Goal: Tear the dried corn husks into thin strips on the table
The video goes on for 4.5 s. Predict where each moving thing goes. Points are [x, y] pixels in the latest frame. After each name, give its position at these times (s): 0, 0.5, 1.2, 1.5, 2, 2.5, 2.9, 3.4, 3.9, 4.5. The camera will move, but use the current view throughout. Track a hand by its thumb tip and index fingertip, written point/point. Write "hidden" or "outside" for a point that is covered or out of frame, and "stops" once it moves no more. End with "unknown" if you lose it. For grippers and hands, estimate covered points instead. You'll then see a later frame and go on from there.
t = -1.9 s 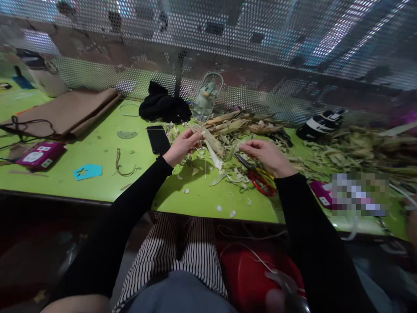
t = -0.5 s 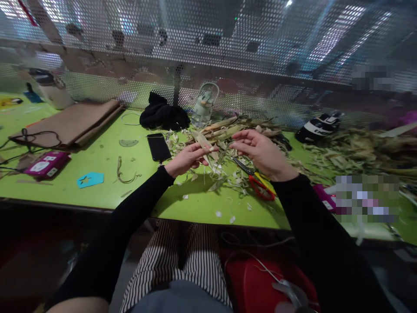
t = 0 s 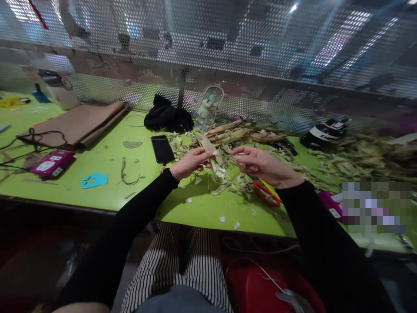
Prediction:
small folded corn husk bundle: [213, 154] [206, 147] [216, 164] [222, 163] [222, 159] [221, 160] stops
left hand: [213, 152]/[213, 156] [209, 145]/[209, 148] [217, 161]/[215, 164] [227, 167]/[224, 168] [221, 158]/[224, 158] [221, 170]/[219, 172] [227, 163]/[226, 164] [220, 159]/[219, 161] [230, 176]/[229, 159] [224, 163]/[221, 162]
right hand: [234, 158]/[234, 156] [232, 157]/[234, 160] [217, 163]/[223, 169] [222, 157]/[226, 163] [222, 160]/[222, 163] [222, 161]/[222, 166] [222, 163]/[225, 169] [224, 160]/[229, 171] [226, 161]/[227, 166] [233, 158]/[234, 170]

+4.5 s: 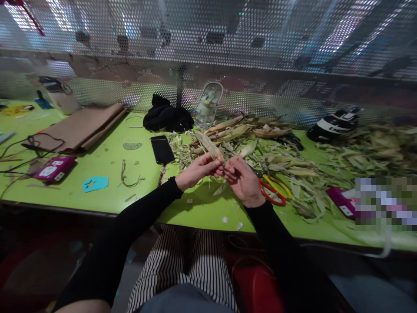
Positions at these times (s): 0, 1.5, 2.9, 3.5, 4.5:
small folded corn husk bundle: [222, 163] [224, 165] [225, 172] [221, 168] [219, 167]
left hand: [224, 162]/[221, 162] [226, 167]/[223, 166] [228, 175]/[221, 174] [225, 167]/[220, 167] [221, 164]/[218, 166]
right hand: [233, 157]/[235, 169] [227, 161]/[225, 164] [233, 165]/[231, 165] [220, 171]/[220, 174] [218, 172]/[220, 177]

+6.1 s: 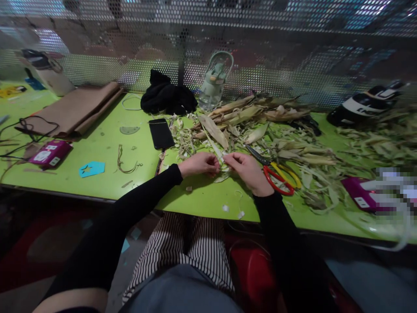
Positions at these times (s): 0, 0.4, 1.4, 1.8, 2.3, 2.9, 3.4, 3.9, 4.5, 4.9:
small folded corn husk bundle: [221, 161] [221, 157] [218, 150] [219, 150] [220, 149] [221, 153] stops
thin pale husk strip: hidden hidden [214, 169] [212, 168] [211, 189] [211, 192] [217, 198] stops
left hand: [221, 171]/[217, 169] [224, 160]/[220, 162] [221, 153]/[216, 148] [220, 150]/[216, 145] [217, 150]/[221, 143] [223, 152]/[219, 149] [223, 153]/[218, 154] [224, 154]/[219, 153] [226, 152]/[218, 151] [222, 153]/[221, 151]
right hand: [221, 156]/[226, 166] [230, 138]/[229, 132] [219, 158]/[223, 159] [220, 155]/[224, 151] [219, 150]/[219, 151] [221, 154]/[223, 156] [222, 155]/[226, 154] [223, 155]/[226, 158] [226, 155]/[232, 153] [223, 156]/[230, 153]

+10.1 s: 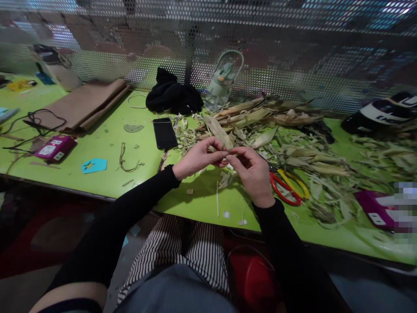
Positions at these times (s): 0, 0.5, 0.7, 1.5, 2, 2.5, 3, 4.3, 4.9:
left hand: [229, 153]/[220, 150] [227, 155]/[222, 152] [231, 154]/[222, 151] [228, 155]/[222, 150] [229, 152]/[226, 149] [224, 152]/[224, 153] [224, 153]/[224, 151] [225, 157]/[224, 158] [223, 156]/[223, 156]
right hand: [227, 155]/[227, 154] [228, 157]/[231, 159] [227, 156]/[229, 157] [228, 156]/[229, 156] [229, 156]/[229, 160] [224, 157]/[225, 149] [231, 154]/[231, 153] [232, 160]/[233, 161] [227, 159]/[228, 157]

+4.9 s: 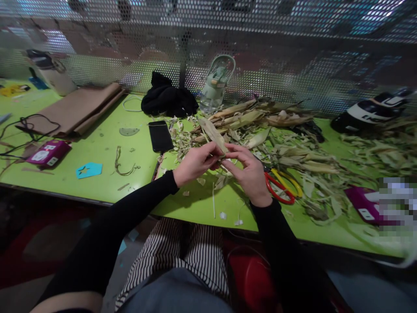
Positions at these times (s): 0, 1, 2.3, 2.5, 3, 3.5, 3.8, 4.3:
left hand: [218, 157]/[218, 158] [214, 147]/[210, 147] [217, 154]/[214, 159] [210, 145]/[208, 150] [202, 149]/[205, 142] [215, 152]/[214, 154] [200, 148]/[207, 147] [219, 155]/[216, 156]
right hand: [222, 160]/[222, 158] [221, 162]/[225, 163] [221, 162]/[222, 171] [217, 160]/[221, 167] [220, 157]/[219, 157] [223, 158]/[223, 157] [229, 155]/[229, 155] [223, 157]/[225, 154]

